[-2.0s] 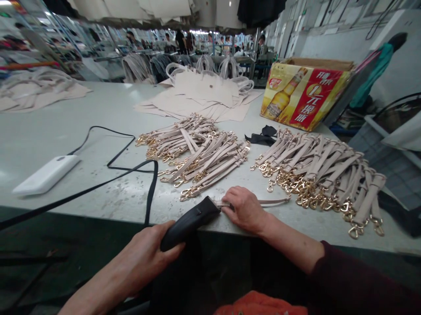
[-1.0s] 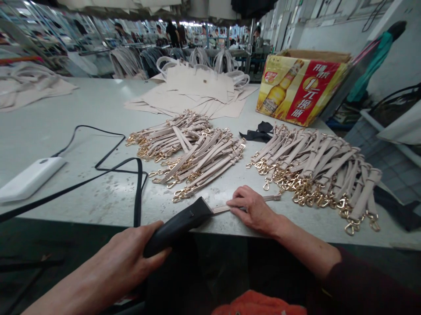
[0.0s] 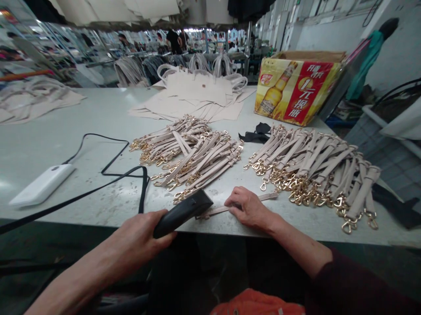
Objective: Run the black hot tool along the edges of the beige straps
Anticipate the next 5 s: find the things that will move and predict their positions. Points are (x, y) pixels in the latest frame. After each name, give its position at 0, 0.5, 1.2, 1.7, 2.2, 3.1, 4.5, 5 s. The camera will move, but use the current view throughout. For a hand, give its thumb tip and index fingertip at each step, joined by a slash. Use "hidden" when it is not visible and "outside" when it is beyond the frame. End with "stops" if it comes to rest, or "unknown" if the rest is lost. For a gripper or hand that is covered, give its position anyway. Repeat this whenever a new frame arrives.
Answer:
black corded handheld trimming tool: (183, 214) (197, 217) (199, 218) (177, 219) (200, 213) (176, 238) (176, 229) (182, 221)
left hand: (175, 233)/(172, 234) (184, 237)/(182, 240) (184, 238)/(184, 241) (170, 238)/(166, 241) (188, 232)/(185, 233) (163, 262)/(164, 265) (162, 252)/(163, 254) (170, 243)/(170, 246)
right hand: (232, 209)/(227, 209) (232, 209)/(226, 209) (232, 209)/(227, 209) (234, 209)/(227, 209) (232, 208)/(228, 207) (228, 212)/(228, 214) (218, 210)/(214, 211) (221, 210)/(207, 198)

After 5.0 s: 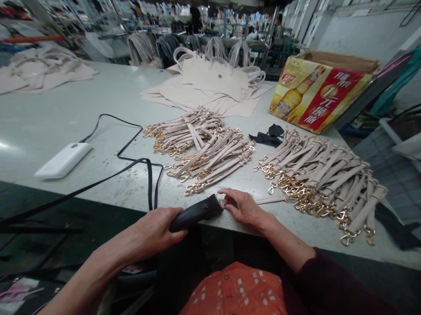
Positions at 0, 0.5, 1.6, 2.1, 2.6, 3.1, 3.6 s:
black corded handheld trimming tool: (195, 214) (188, 214) (204, 219) (203, 219) (205, 218) (191, 218) (197, 212)
right hand: (229, 207)/(217, 194) (227, 206)/(224, 207) (233, 205)/(222, 195) (235, 203)/(222, 190) stops

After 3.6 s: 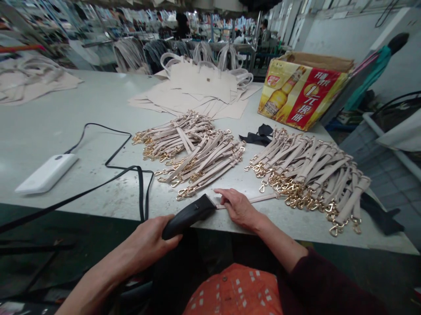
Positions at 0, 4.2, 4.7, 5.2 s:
black corded handheld trimming tool: (189, 216) hidden (183, 230) (181, 234)

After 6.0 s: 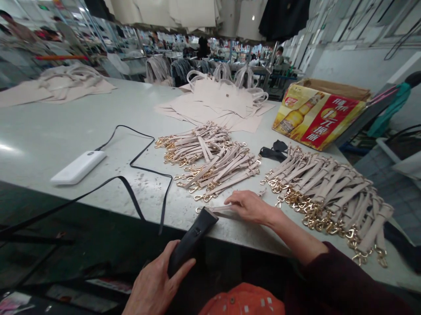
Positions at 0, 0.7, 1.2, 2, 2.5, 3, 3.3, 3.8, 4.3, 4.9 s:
black corded handheld trimming tool: (191, 240) (195, 228) (190, 227) (188, 226) (187, 222) (187, 226) (190, 225) (187, 225) (182, 221) (223, 217)
beige strap with gold clasps: (230, 207) (239, 207) (237, 208) (237, 207) (236, 207) (238, 212) (239, 212) (238, 212) (227, 218) (230, 217)
left hand: (186, 257)/(182, 249) (189, 244)/(182, 244) (184, 242)/(176, 244) (182, 242)/(175, 245) (183, 237)/(177, 239) (182, 243)/(176, 245) (181, 239)/(176, 240) (180, 239)/(174, 241) (179, 237)/(173, 236) (218, 234)/(210, 233)
right hand: (232, 206)/(226, 208) (232, 210)/(229, 212) (232, 210)/(229, 211) (233, 209)/(229, 210) (231, 208)/(227, 210) (231, 216)/(228, 219) (231, 215)/(230, 220) (234, 216)/(233, 218) (221, 219)/(220, 222) (260, 212)/(259, 212)

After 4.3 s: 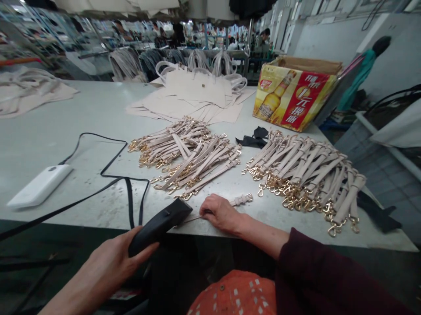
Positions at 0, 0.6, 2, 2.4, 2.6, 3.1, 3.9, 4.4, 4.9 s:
black corded handheld trimming tool: (159, 226) (201, 215) (195, 216) (195, 215) (195, 214) (208, 210) (204, 211) (209, 210) (190, 217)
beige strap with gold clasps: (209, 214) (211, 213) (203, 216) (201, 215) (204, 215) (208, 214) (206, 214) (205, 216) (211, 223)
left hand: (154, 243)/(151, 243) (195, 233)/(189, 233) (187, 231)/(184, 233) unknown
right hand: (203, 216)/(202, 219) (241, 203)/(240, 203) (222, 209)/(223, 206) (223, 210)/(219, 208) (228, 209)/(218, 197) (233, 206)/(232, 205) (235, 205)/(237, 202) (237, 204)/(237, 202) (237, 209)/(238, 207)

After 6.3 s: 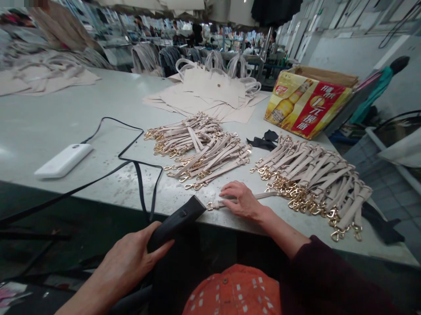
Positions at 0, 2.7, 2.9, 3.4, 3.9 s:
black corded handheld trimming tool: hidden hidden (213, 198) (189, 194) (192, 196)
right hand: (223, 202)/(219, 200) (237, 198)/(222, 183) (238, 198)/(223, 182) (238, 201)/(222, 183) (231, 199)/(223, 196)

